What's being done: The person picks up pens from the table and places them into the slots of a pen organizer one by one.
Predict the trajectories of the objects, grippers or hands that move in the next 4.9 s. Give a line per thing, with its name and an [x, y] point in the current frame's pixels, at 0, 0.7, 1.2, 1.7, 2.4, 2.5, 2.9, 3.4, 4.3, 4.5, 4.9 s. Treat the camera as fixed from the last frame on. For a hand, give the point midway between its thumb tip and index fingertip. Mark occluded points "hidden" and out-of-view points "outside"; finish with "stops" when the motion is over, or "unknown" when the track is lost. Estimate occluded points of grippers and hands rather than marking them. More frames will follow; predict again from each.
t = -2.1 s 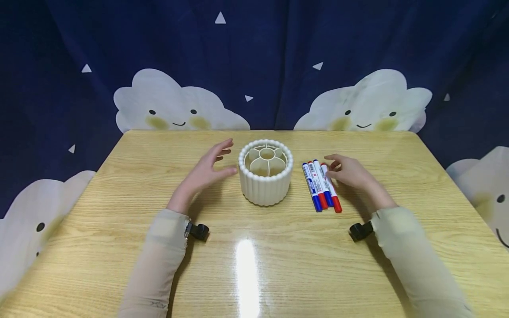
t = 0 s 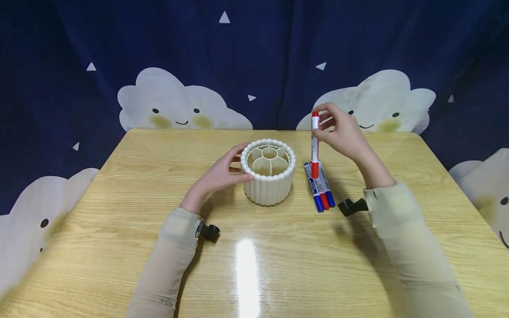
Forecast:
red-capped white marker: [315, 145] [305, 126] [289, 112] [277, 115] [264, 136] [262, 139] [262, 145] stops
right hand: [314, 122] [311, 101] [298, 87] [286, 92] [268, 118] [265, 123] [263, 137] [262, 140] [312, 151] [315, 158] [320, 162]

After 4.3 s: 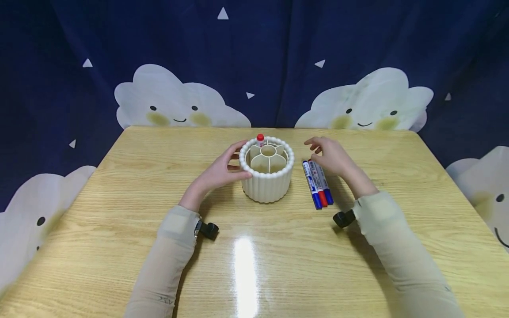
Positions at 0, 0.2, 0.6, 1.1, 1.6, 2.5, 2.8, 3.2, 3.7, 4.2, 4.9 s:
blue-capped white marker: [323, 181] [323, 181] [325, 181] [324, 178] [322, 168] [305, 145] [298, 136] [294, 122] [283, 117] [275, 131] [275, 142]
right hand: [310, 149] [314, 156] [318, 160] [319, 158] [316, 148] [301, 124] [298, 114] [295, 98] [288, 96] [279, 114] [277, 137]

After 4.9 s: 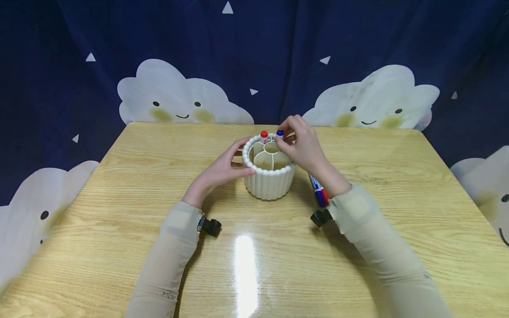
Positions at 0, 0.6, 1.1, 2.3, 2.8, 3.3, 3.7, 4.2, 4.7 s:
red-capped white marker: [323, 189] [323, 189] [323, 189] [323, 173] [324, 160] [323, 141] [316, 128] [303, 123] [293, 137]
right hand: [281, 135] [305, 129] [320, 148] [316, 154] [322, 138] [325, 117] [322, 103] [310, 99] [297, 119]

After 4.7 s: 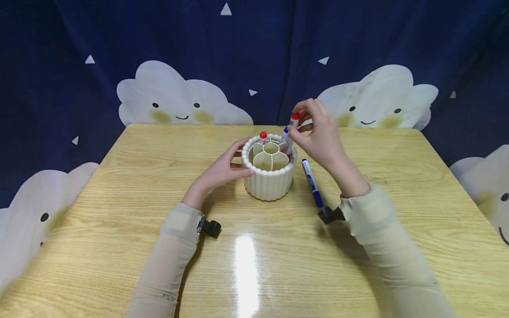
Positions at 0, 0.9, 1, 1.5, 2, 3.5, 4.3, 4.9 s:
red-capped white marker: [291, 137] [285, 146] stops
blue-capped marker with dark printed label: [312, 183] [312, 183] [312, 183] [312, 183] [312, 183] [316, 174] [307, 159] [296, 134]
right hand: [296, 119] [287, 140] [288, 140] [311, 137] [306, 160] [310, 152] [308, 133] [303, 105]

